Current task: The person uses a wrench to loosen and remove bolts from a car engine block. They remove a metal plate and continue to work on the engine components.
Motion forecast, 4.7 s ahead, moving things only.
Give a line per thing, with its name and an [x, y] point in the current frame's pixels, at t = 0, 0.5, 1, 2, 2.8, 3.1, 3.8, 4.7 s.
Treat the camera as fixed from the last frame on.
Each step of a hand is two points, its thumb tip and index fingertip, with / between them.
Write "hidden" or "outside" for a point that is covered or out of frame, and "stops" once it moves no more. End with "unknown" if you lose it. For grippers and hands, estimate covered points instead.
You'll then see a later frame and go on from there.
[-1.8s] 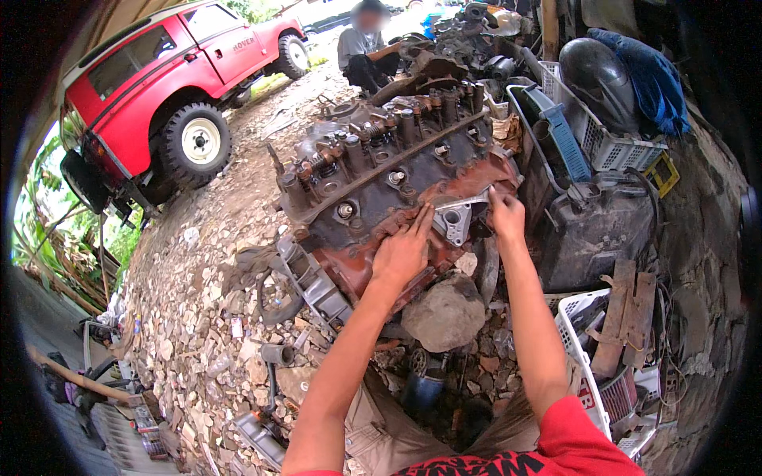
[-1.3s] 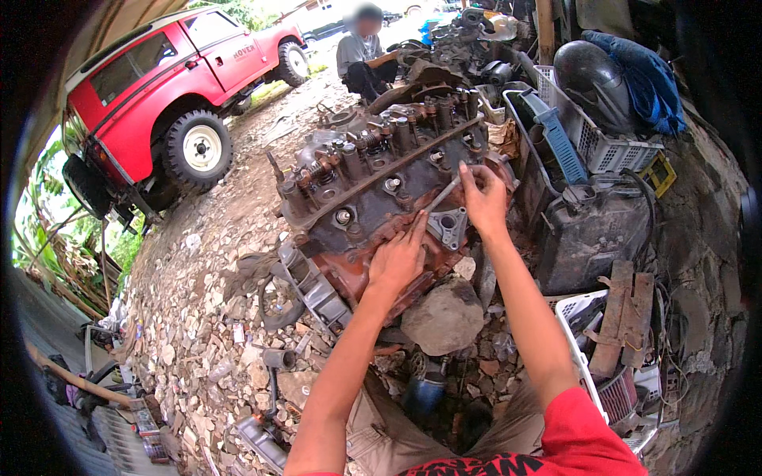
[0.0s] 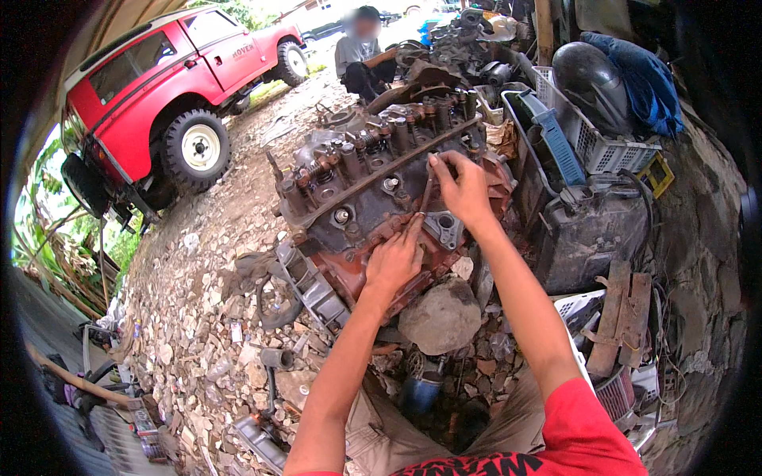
silver combination wrench: [429, 190] [491, 266] [463, 295] stops
left hand: [415, 251]/[415, 213] [417, 249]/[423, 217] [412, 217]/[418, 210] [412, 213]/[425, 203] [414, 217]/[429, 198] [416, 217]/[429, 200] [412, 219]/[427, 200] [411, 220]/[420, 203]
right hand: [434, 159]/[438, 164] [509, 229]/[497, 239] [478, 252]/[469, 266] [479, 254]/[475, 270] [476, 255]/[470, 270] [477, 254]/[470, 271] [476, 255]/[474, 274] [474, 254]/[468, 272]

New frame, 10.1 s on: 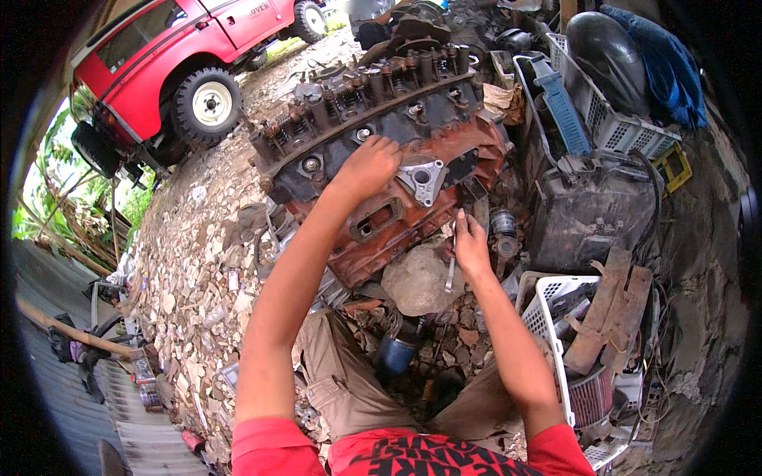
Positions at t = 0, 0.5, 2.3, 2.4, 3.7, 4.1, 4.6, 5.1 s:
silver combination wrench: [452, 262] [447, 219] hidden hidden [360, 336] [364, 327] [362, 324] [373, 316]
triangular silver metal plate: [423, 180] [419, 178] [347, 333] [349, 335] hidden hidden hidden hidden
left hand: [391, 170]/[391, 162] [386, 182]/[388, 167] [295, 349]/[296, 345] [293, 352]/[294, 347] [310, 343]/[313, 341] [363, 335]/[369, 336] [352, 330]/[357, 333] [335, 320]/[337, 321]
right hand: [459, 211]/[452, 222] [425, 205]/[430, 206] [351, 332]/[355, 321] [353, 333]/[357, 322] [328, 317]/[341, 321] [363, 307]/[375, 314] [393, 266]/[407, 255] [394, 322]/[395, 313]

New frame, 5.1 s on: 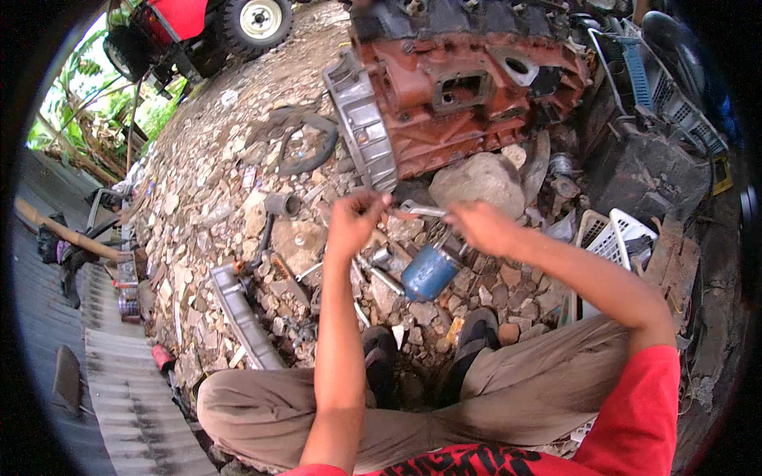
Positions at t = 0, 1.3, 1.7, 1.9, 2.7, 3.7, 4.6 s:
silver combination wrench: [426, 212] [547, 113] [533, 86] [534, 84] [561, 80] [561, 102] [551, 86]
left hand: [386, 198]/[384, 205] [432, 124]/[432, 105] [537, 72]/[535, 62] [547, 64]/[538, 61] [541, 62]/[547, 58] [534, 60]/[544, 57] [530, 58]/[544, 57]
right hand: [452, 222]/[453, 215] [536, 116]/[531, 107] [530, 92]/[536, 79] [528, 97]/[538, 82] [560, 85]/[554, 87] [568, 97]/[557, 95] [546, 76]/[537, 77]

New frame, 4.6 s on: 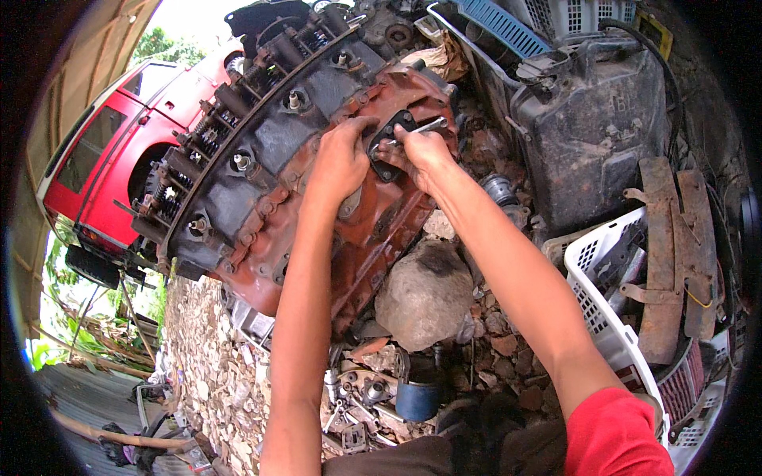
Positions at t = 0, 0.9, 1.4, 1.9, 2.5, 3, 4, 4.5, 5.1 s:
silver combination wrench: [414, 132] [408, 130] [415, 125] [417, 123] [419, 109] [402, 155] [404, 154] [427, 128] [400, 128]
left hand: [357, 138]/[373, 117] [387, 154]/[380, 121] [402, 138]/[389, 116] [407, 140]/[389, 123] [392, 129]/[388, 112] [357, 149]/[370, 130] [361, 145]/[372, 130] [362, 146]/[370, 129] [359, 143]/[363, 114]
right hand: [400, 127]/[393, 134] [392, 124]/[395, 146] [414, 112]/[414, 146] [424, 100]/[433, 121] [427, 87]/[423, 109] [426, 147]/[411, 151] [431, 140]/[411, 147] [453, 115]/[432, 125] [417, 110]/[413, 110]

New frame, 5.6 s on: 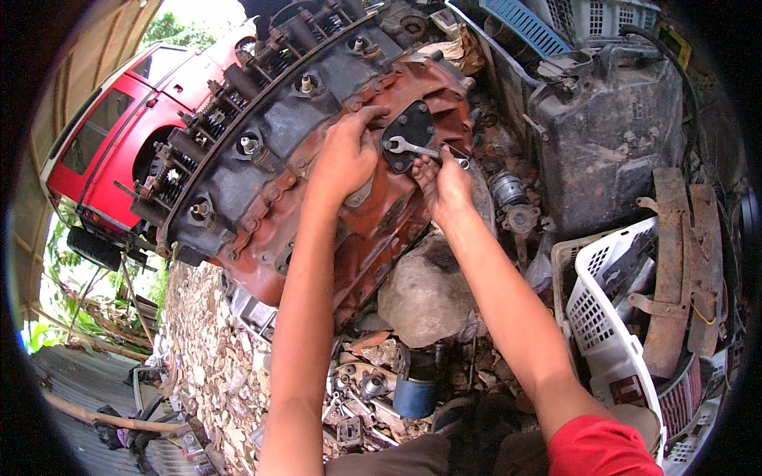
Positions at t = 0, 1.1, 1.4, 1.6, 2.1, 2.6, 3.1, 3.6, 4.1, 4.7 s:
silver combination wrench: [425, 151] [429, 144] [426, 123] [448, 108] [430, 112] [429, 144] [437, 140] [447, 121] [440, 110] [447, 122]
right hand: [448, 146]/[432, 151] [432, 134]/[418, 137] [420, 118]/[413, 122] [437, 102]/[431, 105] [415, 116]/[413, 119] [426, 133]/[407, 138] [438, 123]/[422, 134] [437, 113]/[426, 120] [429, 111]/[423, 115] [437, 116]/[431, 120]

